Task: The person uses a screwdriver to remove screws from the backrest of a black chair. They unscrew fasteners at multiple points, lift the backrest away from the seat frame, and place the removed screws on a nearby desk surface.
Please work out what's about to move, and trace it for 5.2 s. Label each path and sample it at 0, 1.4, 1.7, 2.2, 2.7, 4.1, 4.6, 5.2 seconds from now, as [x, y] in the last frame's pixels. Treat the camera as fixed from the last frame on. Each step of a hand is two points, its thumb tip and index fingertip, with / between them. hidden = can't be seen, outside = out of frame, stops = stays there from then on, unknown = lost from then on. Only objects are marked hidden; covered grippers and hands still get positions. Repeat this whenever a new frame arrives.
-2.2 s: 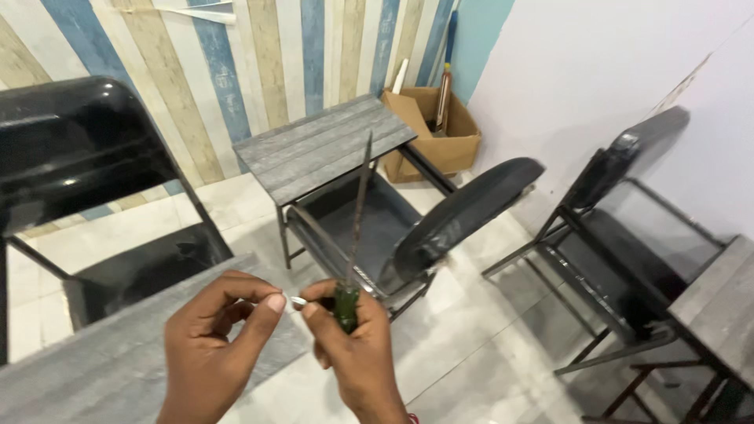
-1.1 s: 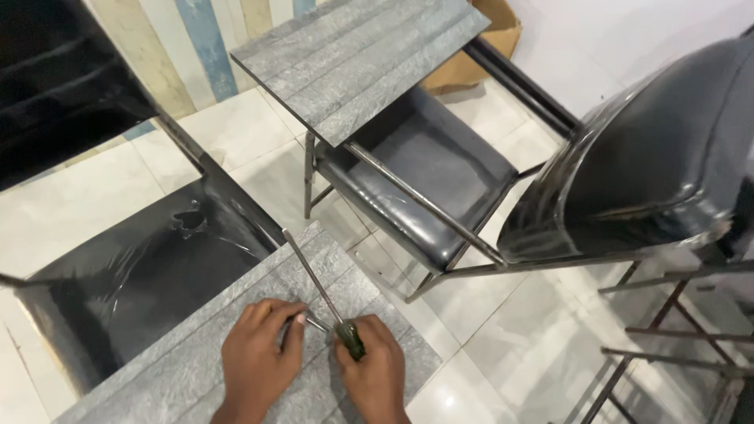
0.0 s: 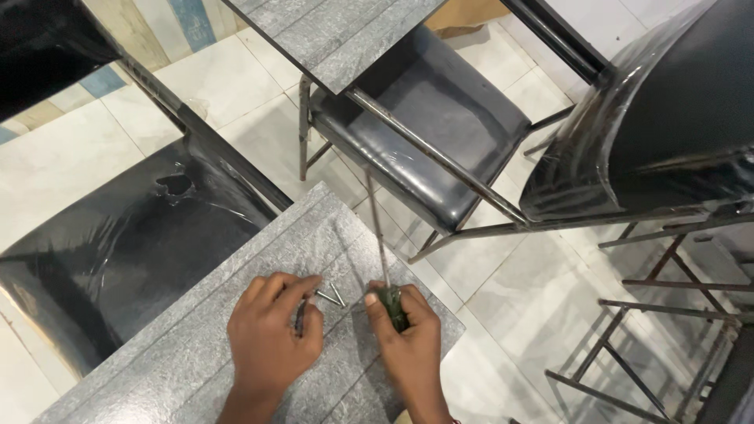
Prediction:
green-handled screwdriver: [385, 273] outside outside outside outside outside outside outside
black padded chair with writing desk: [483, 141] [483, 141] [462, 141] [473, 125] [470, 90] outside outside outside
left hand: [308, 306]/[318, 280] [675, 315]/[659, 246] [731, 265]/outside [674, 194]/[744, 147] [734, 47]/outside outside outside outside
right hand: [368, 298]/[369, 292] outside outside outside outside outside outside outside

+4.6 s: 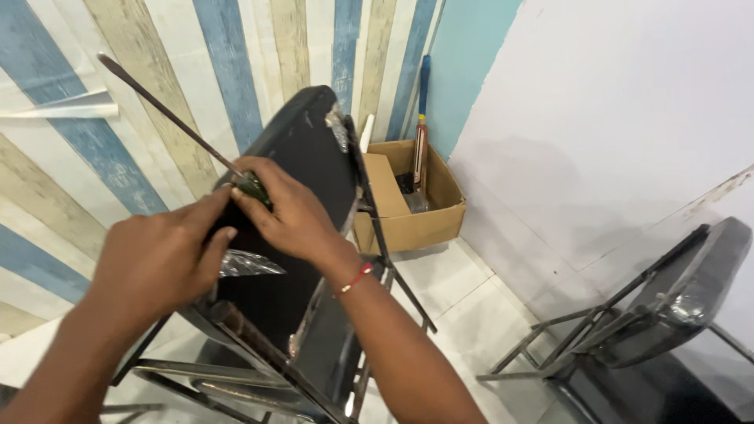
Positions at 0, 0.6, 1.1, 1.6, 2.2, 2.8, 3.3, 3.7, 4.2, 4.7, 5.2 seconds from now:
green-handled screwdriver: [218, 157] [256, 139] [292, 126] [330, 127] [284, 366] [289, 399] [297, 404] [295, 409] [283, 385] [296, 356] [298, 353]
black padded chair with writing desk: [277, 289] [254, 292] [253, 311] [247, 306] [253, 307] [272, 294] [271, 291] [254, 301] [246, 287] [236, 275] [224, 275]
left hand: [230, 234]/[227, 188] [241, 206]/[246, 170] [194, 216]/[206, 164] [251, 259]/[233, 183] [251, 237]/[243, 164] [255, 219]/[249, 153] [251, 227]/[242, 160] [212, 247]/[197, 181] [192, 228]/[179, 160] [180, 219]/[152, 151] [172, 223]/[144, 161]
right hand: [235, 194]/[236, 164] [256, 173]/[270, 157] [285, 166]/[306, 157] [311, 161]/[329, 143] [274, 399]/[287, 373] outside/[299, 406] outside/[300, 400] outside/[295, 402] [301, 411]/[282, 382] [321, 371]/[299, 353] [324, 369]/[300, 350]

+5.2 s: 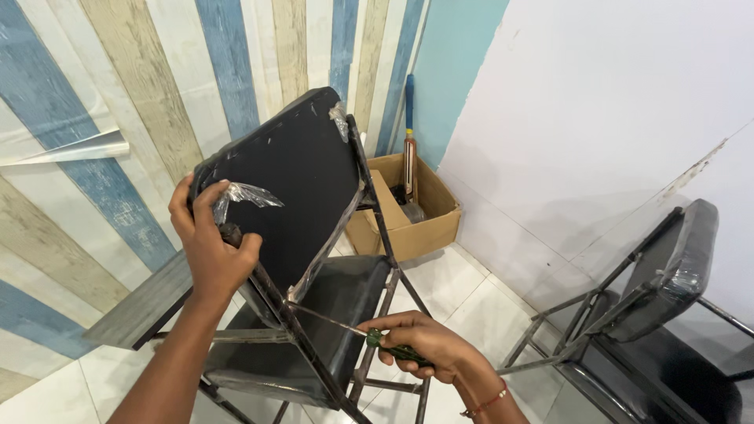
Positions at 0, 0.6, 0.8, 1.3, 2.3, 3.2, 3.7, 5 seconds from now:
green-handled screwdriver: [362, 333] [379, 337] [382, 338] [372, 358] [363, 366] [363, 371] [361, 362] [352, 371]
black padded chair with writing desk: [289, 277] [309, 275] [315, 279] [319, 291] [315, 294] [319, 297] [310, 299] [317, 300]
left hand: [244, 237]/[224, 186] [278, 227]/[265, 184] [282, 230]/[273, 193] [287, 232]/[287, 200] [285, 228]/[284, 202] [291, 225]/[287, 200] stops
right hand: [388, 341]/[361, 332] [405, 347]/[378, 334] [411, 350]/[381, 335] [392, 376]/[367, 352] [378, 370]/[368, 387] [387, 380]/[366, 370] [378, 386]/[376, 377] [370, 375]/[353, 374]

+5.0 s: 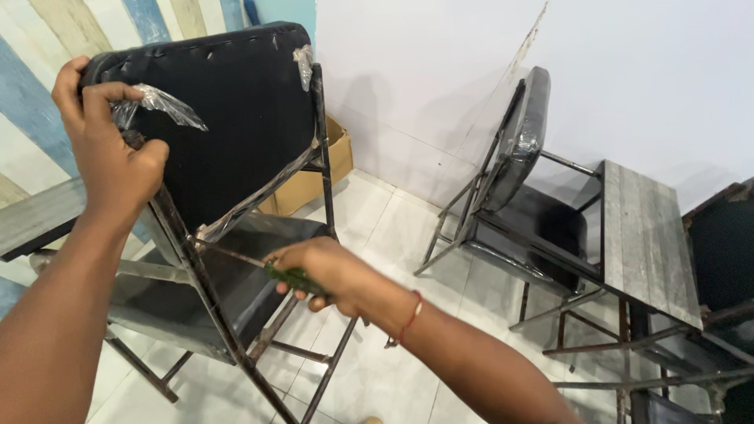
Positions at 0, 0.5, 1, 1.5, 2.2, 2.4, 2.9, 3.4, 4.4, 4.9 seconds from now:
black padded chair with writing desk: [210, 218] [208, 217] [202, 221] [195, 217] [192, 214] [195, 215] [196, 215] [199, 213] [197, 214] [202, 208]
left hand: [142, 142]/[132, 110] [149, 141]/[136, 109] [145, 147]/[133, 114] [144, 144]/[128, 104] [141, 144]/[119, 105] [139, 145]/[118, 107] [144, 145]/[120, 108] [136, 150]/[117, 110] [119, 153]/[104, 118] [127, 149]/[111, 115]
right hand: [282, 264]/[266, 270] [276, 278]/[263, 258] [279, 269]/[268, 270] [284, 273]/[272, 279] [271, 285]/[266, 288] [276, 286]/[264, 287] [274, 287]/[266, 289] [272, 286]/[263, 289] [282, 284]/[270, 262] [282, 255]/[266, 284]

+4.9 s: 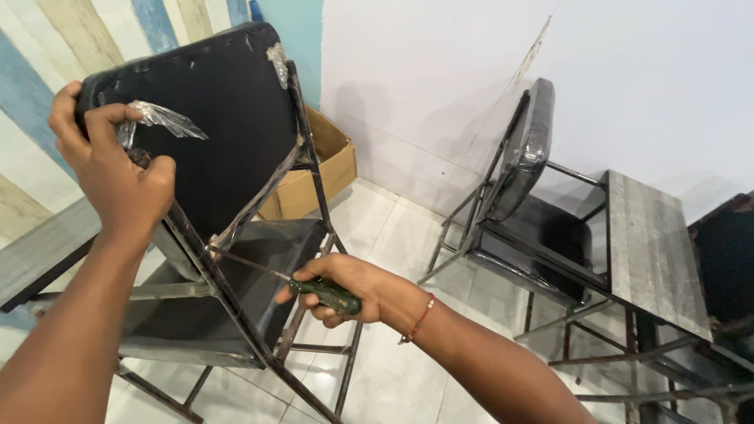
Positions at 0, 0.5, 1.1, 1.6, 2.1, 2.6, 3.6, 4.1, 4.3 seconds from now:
green-handled screwdriver: [289, 280] [288, 267] [295, 280] [325, 268] [300, 306] [304, 302] [314, 313] stops
black padded chair with writing desk: [218, 226] [225, 229] [216, 228] [218, 234] [229, 237] [232, 242] [256, 255] [269, 245] [268, 247]
left hand: [148, 170]/[134, 138] [156, 171]/[144, 138] [170, 167]/[153, 132] [194, 171]/[185, 148] [188, 175]/[183, 146] [198, 174]/[194, 148] [240, 168]/[245, 147] [259, 159]/[267, 140] [261, 157]/[266, 138]
right hand: [297, 273]/[282, 301] [329, 281]/[307, 262] [304, 282]/[285, 290] [324, 288]/[316, 272] [304, 319]/[302, 314] [314, 314]/[306, 310] [333, 316]/[329, 317] [323, 332]/[320, 335] [325, 347]/[330, 317]

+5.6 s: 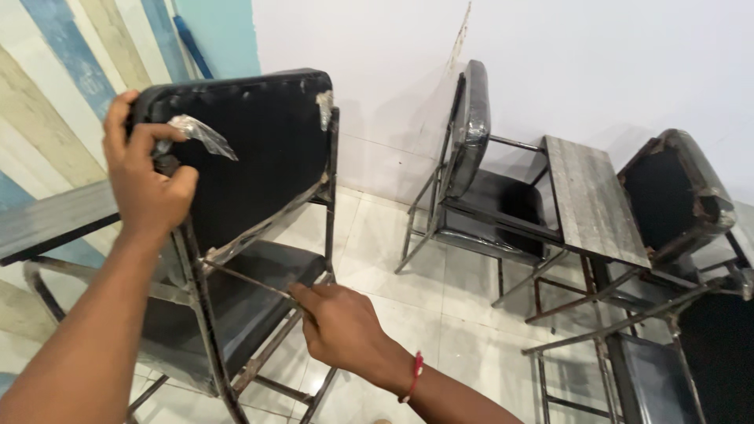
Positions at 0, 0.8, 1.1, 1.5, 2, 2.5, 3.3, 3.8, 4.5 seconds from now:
green-handled screwdriver: [283, 294] [270, 288] [270, 296] [267, 289] [270, 295] [274, 308] [271, 264] [276, 266] [273, 273]
black padded chair with writing desk: [218, 241] [198, 239] [190, 239] [189, 246] [190, 245] [192, 243] [196, 232] stops
left hand: [179, 167]/[176, 148] [155, 175]/[147, 152] [147, 179]/[136, 155] [147, 188]/[134, 157] [144, 185]/[132, 161] [144, 186]/[132, 163] [132, 185]/[121, 166] stops
right hand: [313, 316]/[296, 288] [294, 298]/[290, 282] [298, 291]/[277, 321] [292, 290]/[293, 283] [292, 309]/[288, 296] [293, 313]/[278, 325] [299, 271]/[288, 258] [305, 254]/[310, 269] [292, 274]/[293, 290]

